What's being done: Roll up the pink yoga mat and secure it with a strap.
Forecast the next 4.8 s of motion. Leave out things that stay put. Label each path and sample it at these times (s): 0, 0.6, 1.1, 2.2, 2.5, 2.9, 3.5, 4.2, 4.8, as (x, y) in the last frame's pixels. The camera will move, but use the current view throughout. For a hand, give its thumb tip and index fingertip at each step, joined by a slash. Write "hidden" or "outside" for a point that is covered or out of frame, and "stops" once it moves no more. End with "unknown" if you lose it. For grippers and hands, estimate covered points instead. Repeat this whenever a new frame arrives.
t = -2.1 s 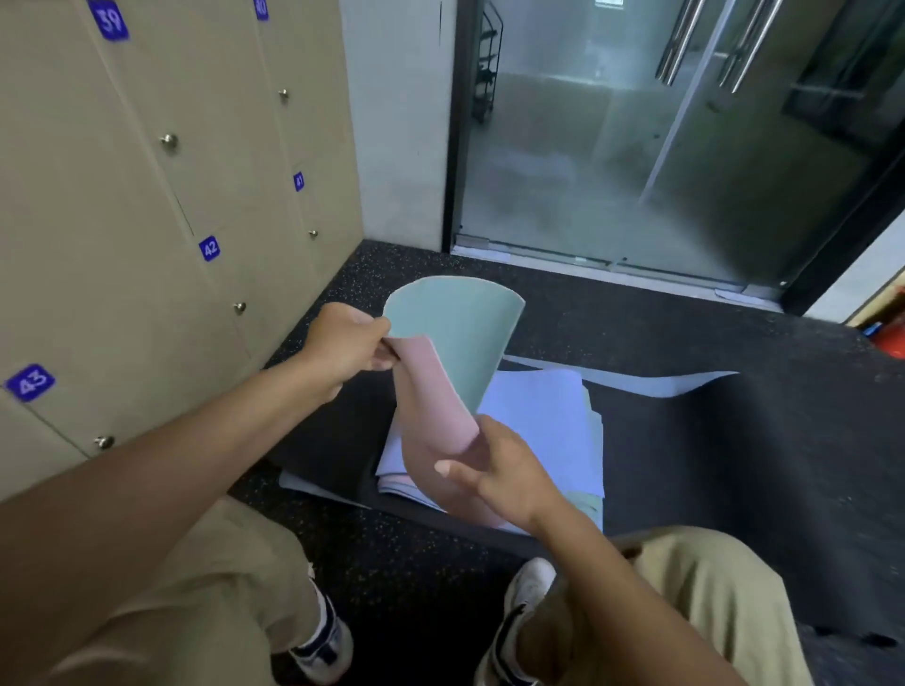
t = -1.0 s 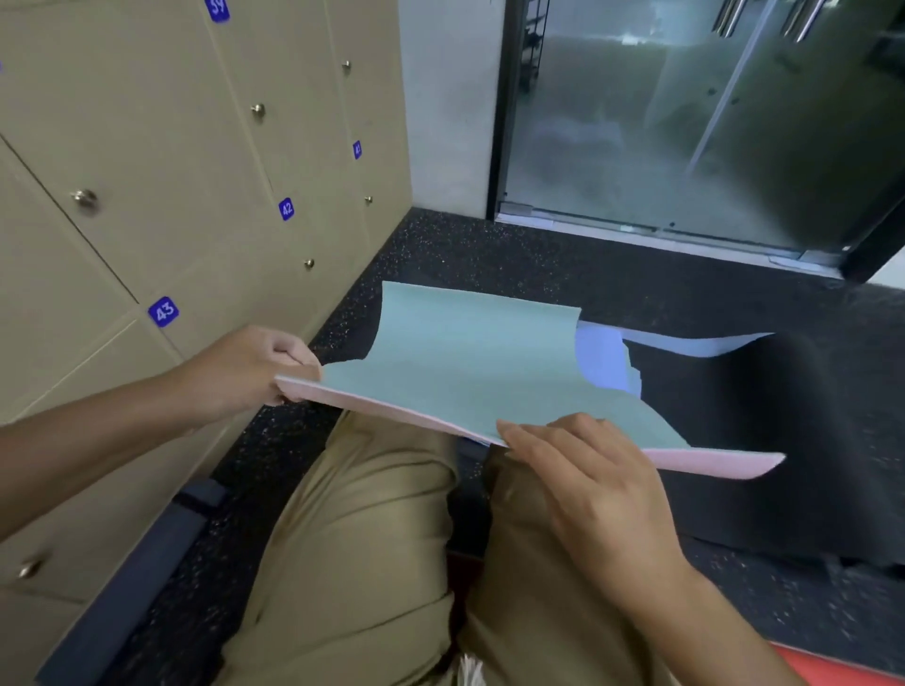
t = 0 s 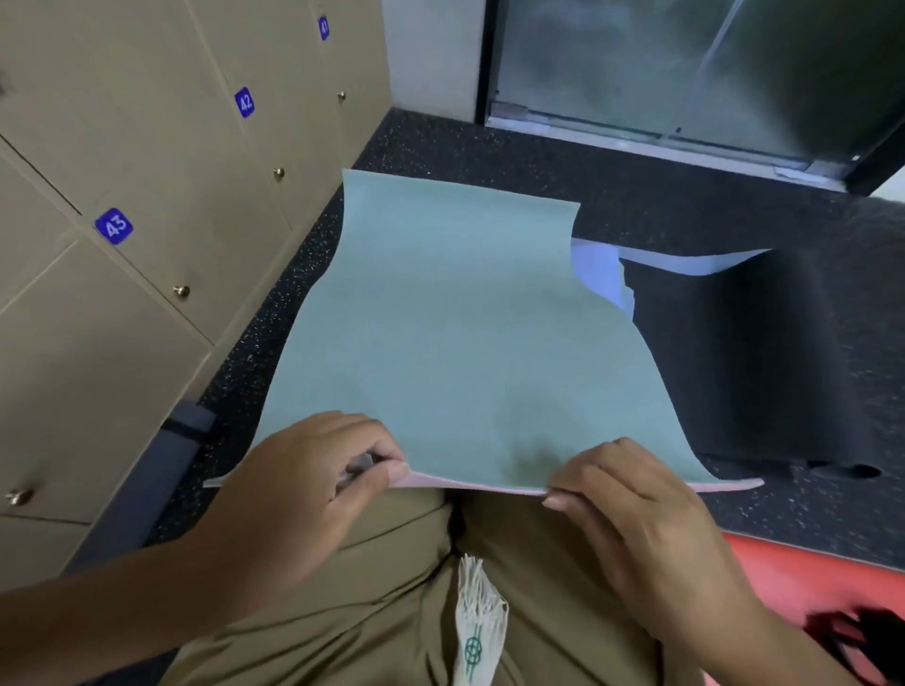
pink and teal yoga mat: (464, 354) (449, 367) (447, 357) (451, 356) (452, 354) (450, 355) (442, 357) (436, 352) (442, 358)
left hand: (402, 470)/(396, 488) (399, 508)/(395, 504) (394, 482)/(379, 497) (417, 496)/(377, 489) (419, 487)/(368, 489) (424, 484)/(329, 485) (389, 494)/(291, 508) (395, 470)/(317, 460) (399, 541)/(357, 480)
right hand: (555, 478)/(555, 488) (533, 523)/(554, 535) (537, 482)/(542, 488) (507, 506)/(543, 488) (510, 503)/(556, 507) (507, 503)/(577, 498) (517, 495)/(590, 511) (499, 469)/(558, 454) (511, 520)/(559, 462)

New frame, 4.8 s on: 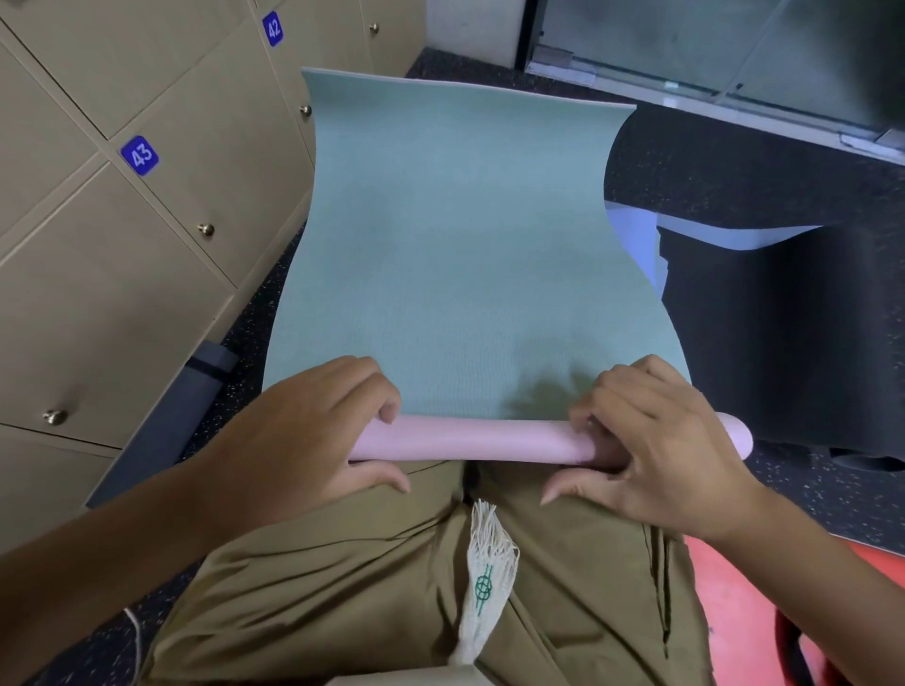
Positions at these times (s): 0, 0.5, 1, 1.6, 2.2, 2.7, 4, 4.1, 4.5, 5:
pink and teal yoga mat: (474, 304) (469, 285) (466, 264) (477, 243) (474, 226) (479, 229) (481, 211) (481, 209) (480, 207) (482, 202)
left hand: (419, 481)/(379, 420) (417, 391)/(386, 387) (437, 386)/(406, 364) (438, 323)/(417, 332) (451, 347)/(419, 316) (448, 285)/(435, 301) (466, 248)/(444, 237) (458, 246)/(442, 241) (461, 252)/(444, 232) (481, 263)/(432, 230)
right hand: (532, 472)/(585, 420) (542, 390)/(579, 389) (538, 361)/(554, 364) (534, 355)/(567, 341) (530, 297)/(552, 304) (538, 312)/(552, 293) (536, 270)/(547, 255) (535, 257)/(544, 253) (542, 234)/(550, 238) (515, 256)/(553, 236)

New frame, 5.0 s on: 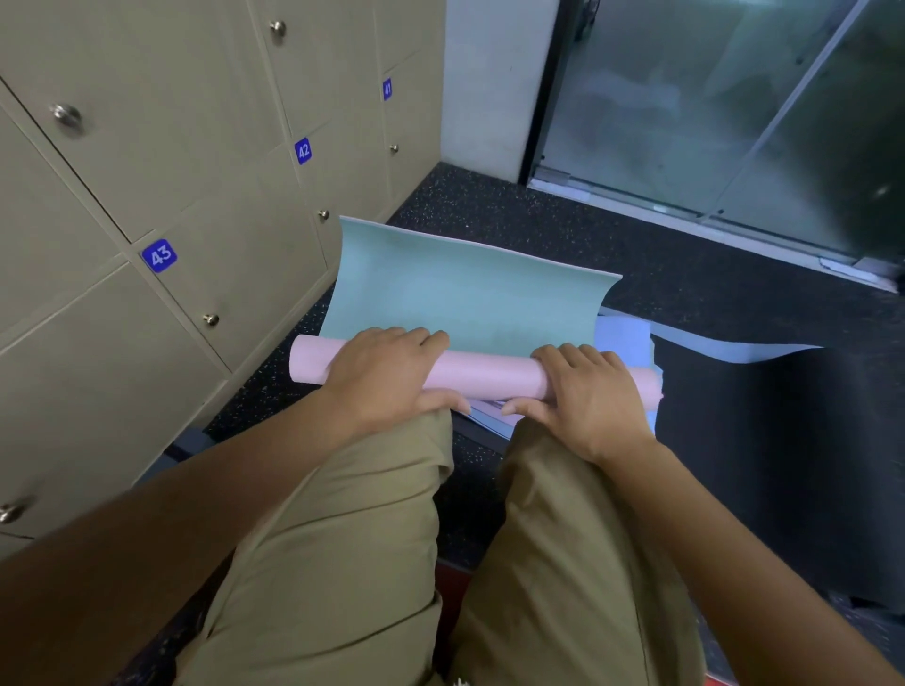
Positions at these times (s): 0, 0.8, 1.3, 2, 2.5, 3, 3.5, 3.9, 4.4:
pink and teal yoga mat: (474, 339) (500, 455) (498, 616) (487, 610) (487, 580) (489, 551) (494, 515) (493, 490) (502, 470)
left hand: (468, 403)/(423, 360) (487, 542)/(426, 460) outside/(381, 646) outside/(437, 633) (479, 612)/(466, 565) (477, 598)/(482, 534) (481, 518)/(489, 497) (470, 535)/(478, 480) (488, 477)/(492, 439)
right hand: (504, 398)/(543, 372) (552, 537)/(618, 496) outside outside/(560, 638) (539, 650)/(544, 586) (541, 575)/(546, 546) (542, 544)/(550, 513) (543, 486)/(538, 477) (565, 517)/(577, 468)

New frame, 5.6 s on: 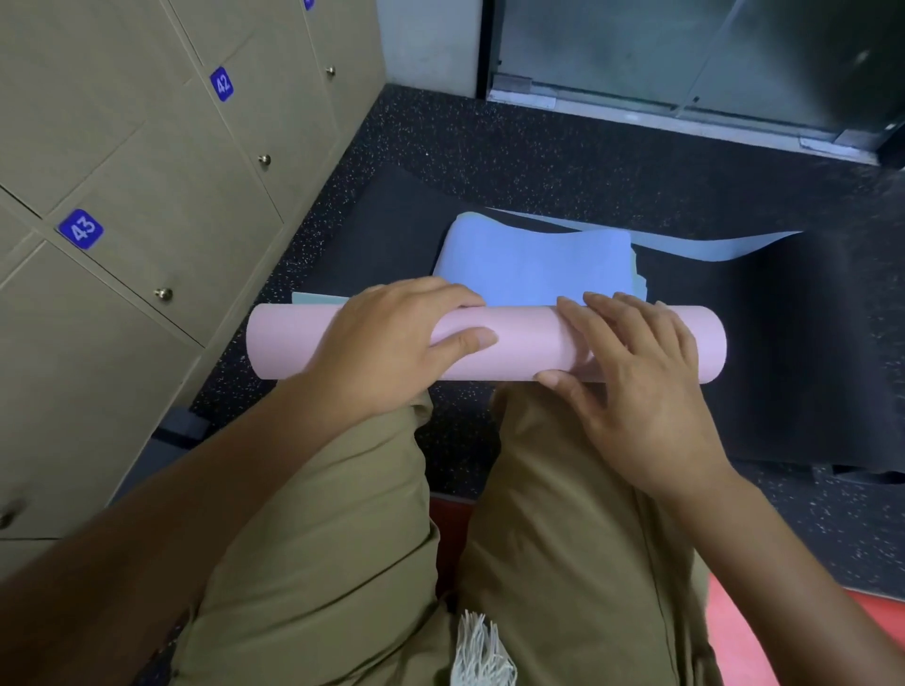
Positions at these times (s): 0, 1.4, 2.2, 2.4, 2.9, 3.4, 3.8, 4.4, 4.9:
pink and teal yoga mat: (488, 344) (546, 293) (501, 435) (478, 468) (502, 453) (636, 432) (649, 447) (660, 426) (649, 410)
left hand: (487, 327)/(479, 305) (544, 319)/(499, 283) (570, 399)/(512, 256) (541, 446)/(484, 311) (601, 464)/(509, 314) (737, 462)/(720, 325) (886, 536)/(829, 402) outside/(834, 464) (894, 531)/(804, 449)
right hand: (549, 366)/(570, 304) (732, 251)/(776, 160) (544, 268)/(575, 37) (511, 371)/(526, 187) (593, 355)/(580, 211) outside outside outside/(898, 672) outside

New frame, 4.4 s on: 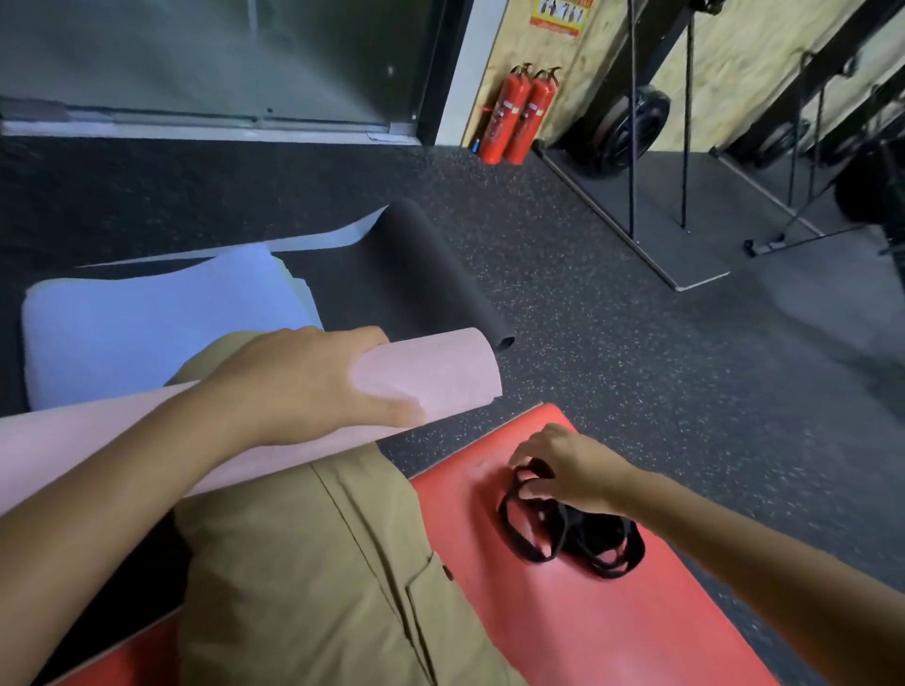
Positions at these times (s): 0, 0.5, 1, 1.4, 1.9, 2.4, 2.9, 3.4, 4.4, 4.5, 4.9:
pink and teal yoga mat: (233, 424) (236, 409) (211, 409) (196, 419) (178, 421) (180, 424) (187, 424) (171, 426) (143, 450) (135, 452) (68, 457)
black elastic strap: (532, 521) (528, 514) (475, 402) (464, 393) (442, 380) (458, 360) (400, 354) (383, 364) (353, 355) (342, 350) (249, 294)
left hand: (430, 410)/(381, 373) (421, 397)/(373, 371) (406, 388)/(358, 367) (404, 388)/(357, 363) (389, 377)/(346, 354) (392, 375)/(351, 353) (399, 405)/(358, 362) (391, 402)/(331, 369) (372, 414)/(367, 307) (363, 408)/(353, 309) (295, 360)/(247, 256)
right hand: (522, 491)/(514, 465) (509, 504)/(518, 479) (509, 387)/(507, 407) (470, 395)/(462, 358) (433, 388)/(437, 339) (446, 370)/(444, 320) (402, 392)/(392, 317) (415, 367)/(398, 307) (385, 339)/(388, 315) (379, 334)/(381, 308) (305, 255)/(323, 229)

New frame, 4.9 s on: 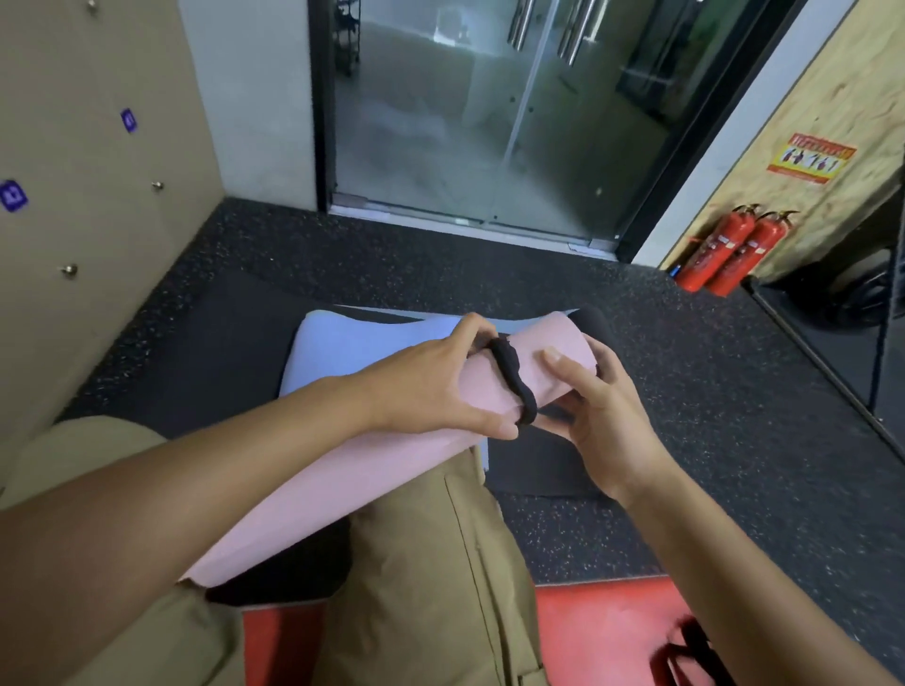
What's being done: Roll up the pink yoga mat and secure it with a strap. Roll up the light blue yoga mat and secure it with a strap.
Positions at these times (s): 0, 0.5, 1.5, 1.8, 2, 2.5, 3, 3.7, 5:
pink and teal yoga mat: (375, 453) (73, 267) outside outside outside outside outside hidden hidden
black elastic strap: (513, 379) (282, 203) outside outside outside outside outside hidden hidden
left hand: (516, 436)/(501, 345) (282, 295)/(261, 219) outside outside outside outside outside (249, 350)/(240, 337) (274, 359)/(258, 360)
right hand: (546, 357)/(557, 337) (344, 202)/(366, 196) outside outside outside outside outside (298, 352)/(299, 340) (310, 429)/(299, 389)

